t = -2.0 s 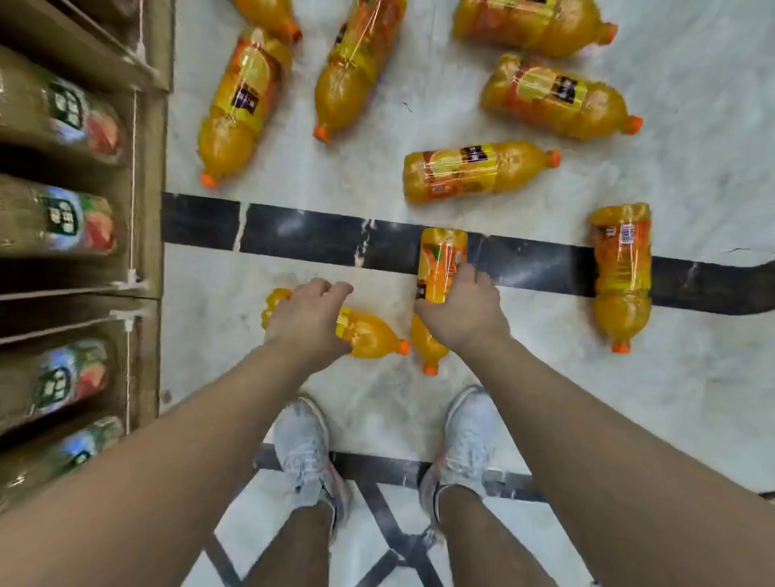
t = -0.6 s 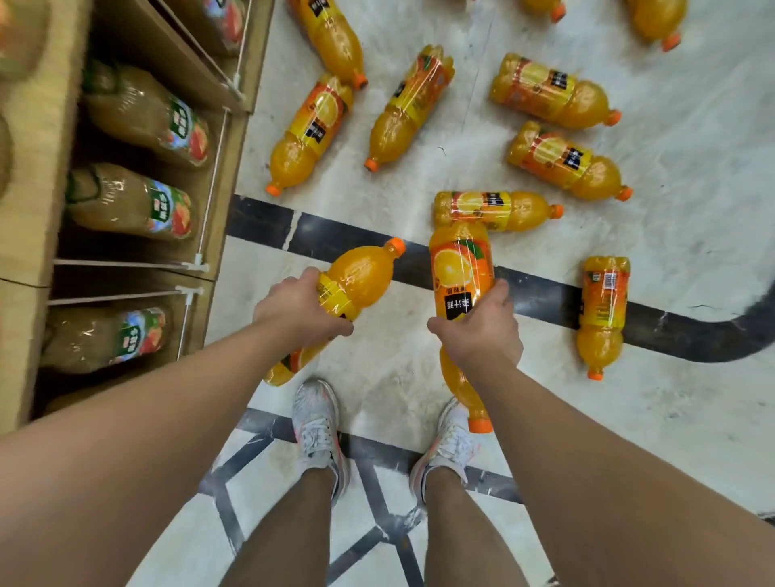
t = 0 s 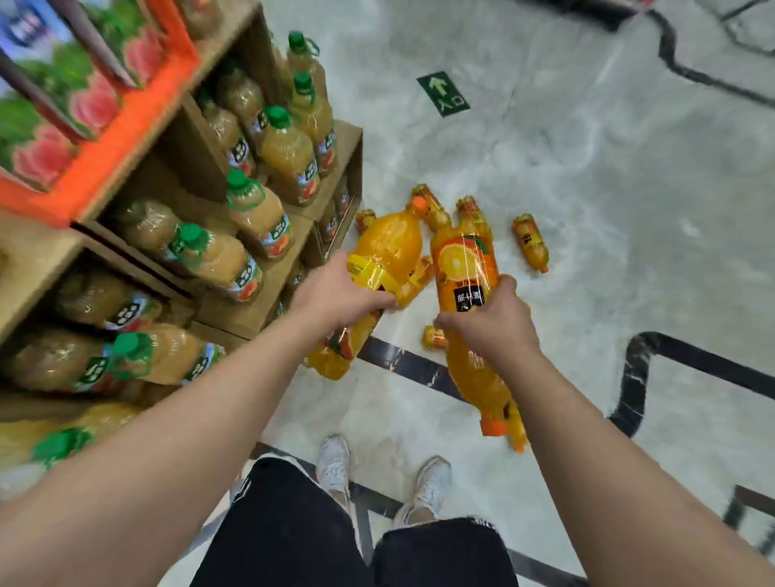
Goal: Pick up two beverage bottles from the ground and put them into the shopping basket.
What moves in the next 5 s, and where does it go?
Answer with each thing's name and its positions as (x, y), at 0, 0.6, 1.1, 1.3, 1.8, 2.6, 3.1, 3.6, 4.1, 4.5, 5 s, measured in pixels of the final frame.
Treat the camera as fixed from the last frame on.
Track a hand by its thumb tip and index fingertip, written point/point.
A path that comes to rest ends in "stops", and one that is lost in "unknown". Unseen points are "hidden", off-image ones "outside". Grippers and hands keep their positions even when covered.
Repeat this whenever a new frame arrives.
orange juice bottle: (367, 288) (33, 563) hidden hidden hidden outside outside outside outside outside outside
orange juice bottle: (475, 321) (330, 448) outside hidden hidden outside outside outside outside outside outside
left hand: (398, 299)/(353, 265) (145, 524)/(28, 442) unknown
right hand: (435, 315)/(490, 289) (213, 496)/(326, 337) unknown

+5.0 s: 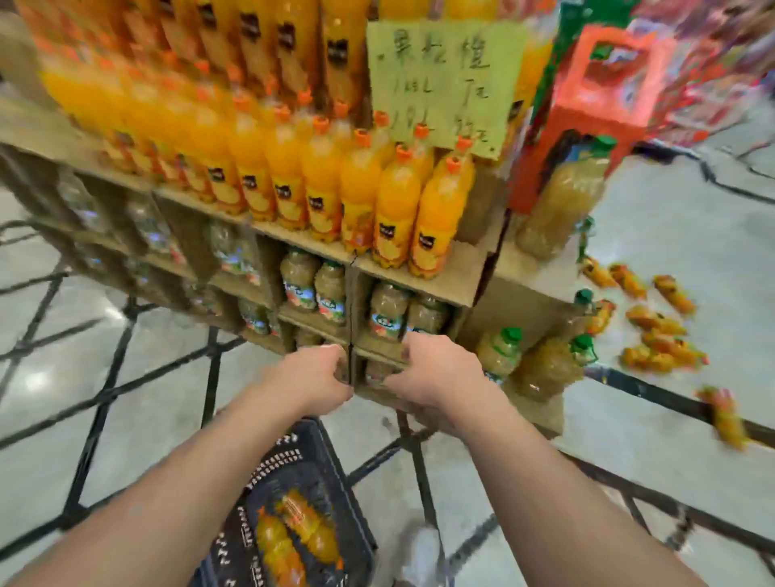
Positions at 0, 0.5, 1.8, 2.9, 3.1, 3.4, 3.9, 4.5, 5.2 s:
orange juice bottle: hidden (660, 357) (660, 357) (660, 357) (660, 357) (660, 357) (660, 357) (664, 356) (749, 324)
orange juice bottle: (724, 416) (724, 416) (724, 416) (724, 416) (724, 416) (724, 416) (723, 415) (705, 404) outside
left hand: (356, 384)/(346, 368) (765, 434)/(738, 387) outside outside (757, 362)/(746, 355) (704, 376)/(696, 369) (687, 372)/(682, 366) (655, 368)/(647, 351) (748, 338)/(720, 325)
right hand: (379, 373)/(398, 358) outside outside outside outside (725, 400)/(739, 404) (713, 410)/(733, 409) (698, 390)/(712, 397) outside

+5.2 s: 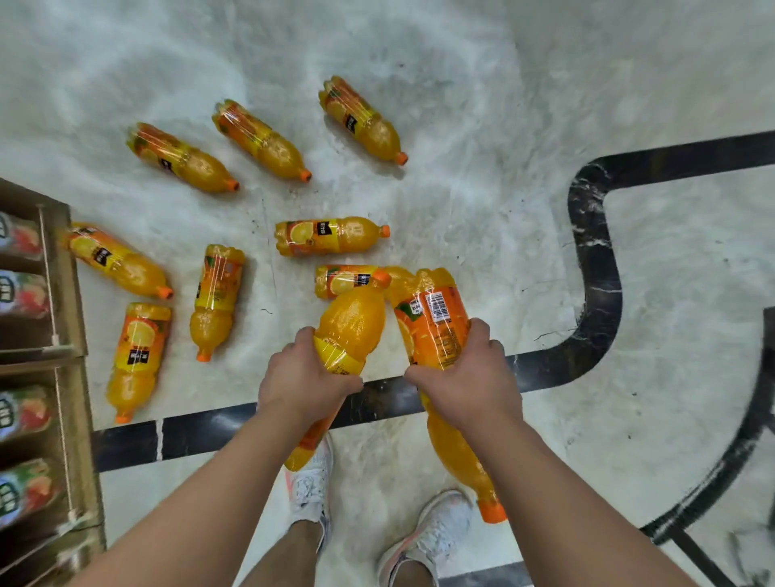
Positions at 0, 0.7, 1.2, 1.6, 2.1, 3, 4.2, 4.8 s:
orange juice bottle: (335, 363) hidden hidden hidden hidden hidden outside outside
orange juice bottle: (449, 385) hidden hidden hidden hidden hidden outside outside

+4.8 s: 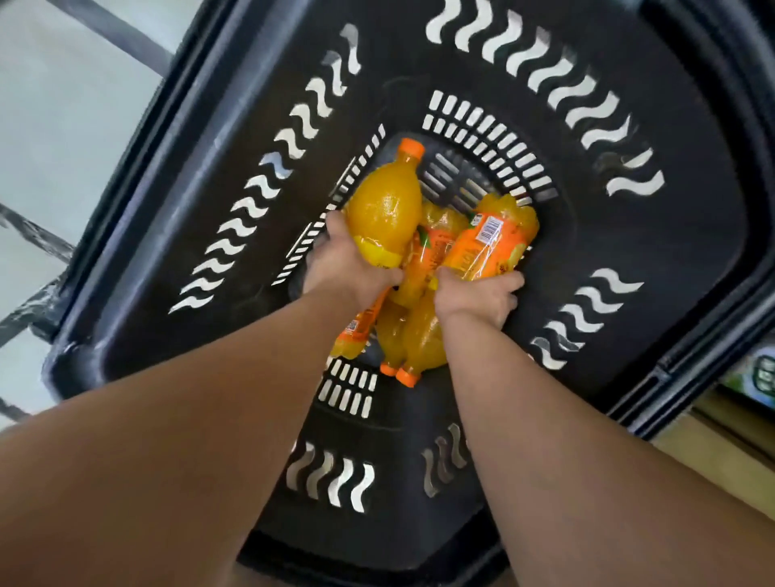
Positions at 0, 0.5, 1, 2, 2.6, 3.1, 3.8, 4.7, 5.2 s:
orange juice bottle: (377, 248) (392, 244) hidden hidden hidden hidden hidden hidden hidden
orange juice bottle: (466, 284) (492, 273) hidden hidden hidden hidden hidden hidden hidden
left hand: (402, 277)/(344, 224) (401, 290)/(389, 223) unknown
right hand: (443, 264)/(509, 277) (462, 264)/(507, 233) unknown

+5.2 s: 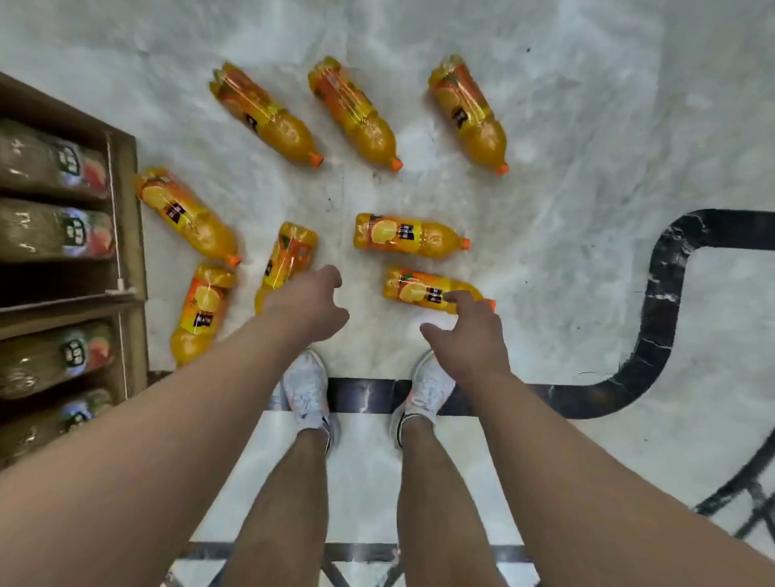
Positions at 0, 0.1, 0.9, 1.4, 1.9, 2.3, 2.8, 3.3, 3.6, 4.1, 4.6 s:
orange juice bottle: (286, 266) (286, 266) (286, 261) (285, 268) (286, 320) (242, 296) hidden hidden hidden hidden hidden
orange juice bottle: (436, 292) (436, 292) (428, 288) (387, 308) (406, 288) (538, 220) hidden hidden hidden hidden hidden
left hand: (344, 307)/(337, 280) (351, 303)/(345, 278) (303, 285)/(278, 244) (302, 286)/(273, 235) (305, 318)/(247, 259) (221, 318)/(19, 67) unknown
right hand: (429, 323)/(448, 295) (420, 312)/(438, 289) (417, 311)/(421, 267) (362, 306)/(390, 276) (364, 278)/(410, 232) (286, 71)/outside unknown

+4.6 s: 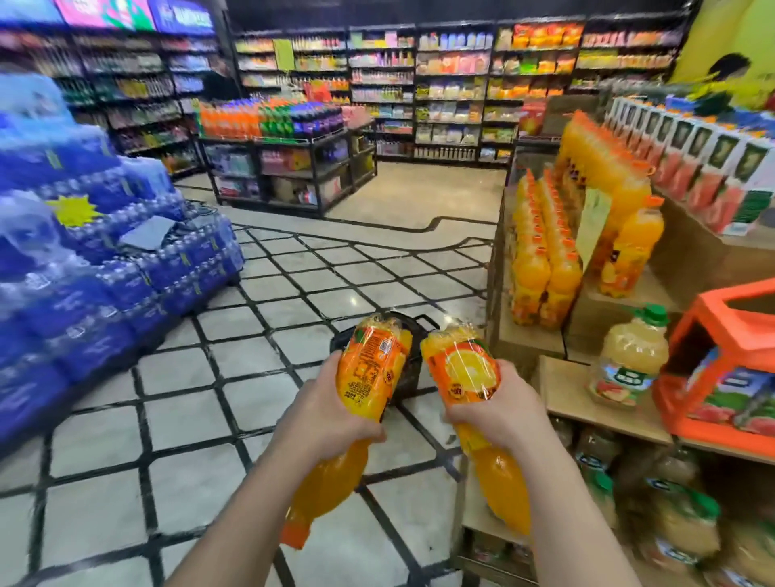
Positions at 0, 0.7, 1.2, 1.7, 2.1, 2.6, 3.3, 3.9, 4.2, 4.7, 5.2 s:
orange juice bottle: (348, 424) (316, 301) (339, 260) (360, 295) (367, 334) (371, 353) (372, 298) hidden hidden hidden hidden
orange juice bottle: (481, 426) (384, 276) (382, 248) (393, 295) (394, 339) (385, 369) (383, 306) hidden hidden hidden hidden
left hand: (394, 431)/(341, 345) (345, 295)/(309, 270) (354, 260)/(341, 248) (371, 295)/(362, 286) (376, 335)/(369, 325) (371, 356)/(370, 343) (380, 294)/(386, 297) (405, 224)/(422, 226) (410, 239)/(430, 241) (426, 317)/(456, 328) (564, 456)/(608, 481)
right hand: (434, 411)/(480, 367) (358, 271)/(381, 252) (365, 245)/(389, 240) (384, 287)/(402, 293) (388, 327)/(405, 339) (386, 362)/(399, 371) (394, 300)/(401, 309) (406, 223)/(418, 234) (412, 240)/(425, 253) (419, 330)/(442, 358) (584, 499)/(628, 551)

